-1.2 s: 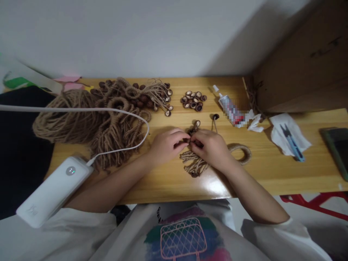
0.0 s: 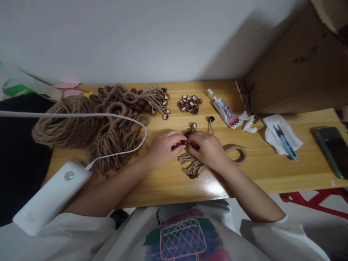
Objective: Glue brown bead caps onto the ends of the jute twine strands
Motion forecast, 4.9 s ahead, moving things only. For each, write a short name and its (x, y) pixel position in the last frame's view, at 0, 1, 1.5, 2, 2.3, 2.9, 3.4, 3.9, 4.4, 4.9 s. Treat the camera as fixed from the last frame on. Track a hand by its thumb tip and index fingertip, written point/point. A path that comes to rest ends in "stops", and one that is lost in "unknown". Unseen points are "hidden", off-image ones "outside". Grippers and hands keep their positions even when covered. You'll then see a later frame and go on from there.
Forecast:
jute twine tassel with loop: (195, 157) (196, 153) (195, 142) stops
brown bead cap: (185, 143) (186, 138) (185, 127) stops
left hand: (183, 145)/(187, 141) (183, 141)/(189, 138) (183, 130)/(187, 127) stops
right hand: (189, 145)/(189, 146) (190, 141)/(188, 141) (188, 132)/(187, 131) stops

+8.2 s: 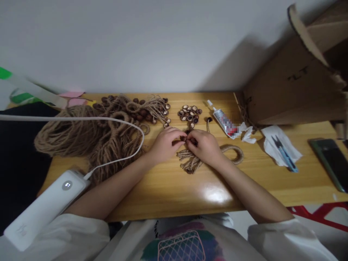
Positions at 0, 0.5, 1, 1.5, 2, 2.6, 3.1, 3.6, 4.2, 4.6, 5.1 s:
left hand: (182, 141)/(187, 137) (182, 141)/(186, 138) (182, 141)/(186, 138) (181, 141)/(186, 138) (180, 142)/(186, 136) (177, 141)/(185, 135) (180, 141)/(185, 137) (182, 140)/(185, 137) (182, 142)/(185, 135) (176, 136)/(178, 135) (171, 138)/(179, 131)

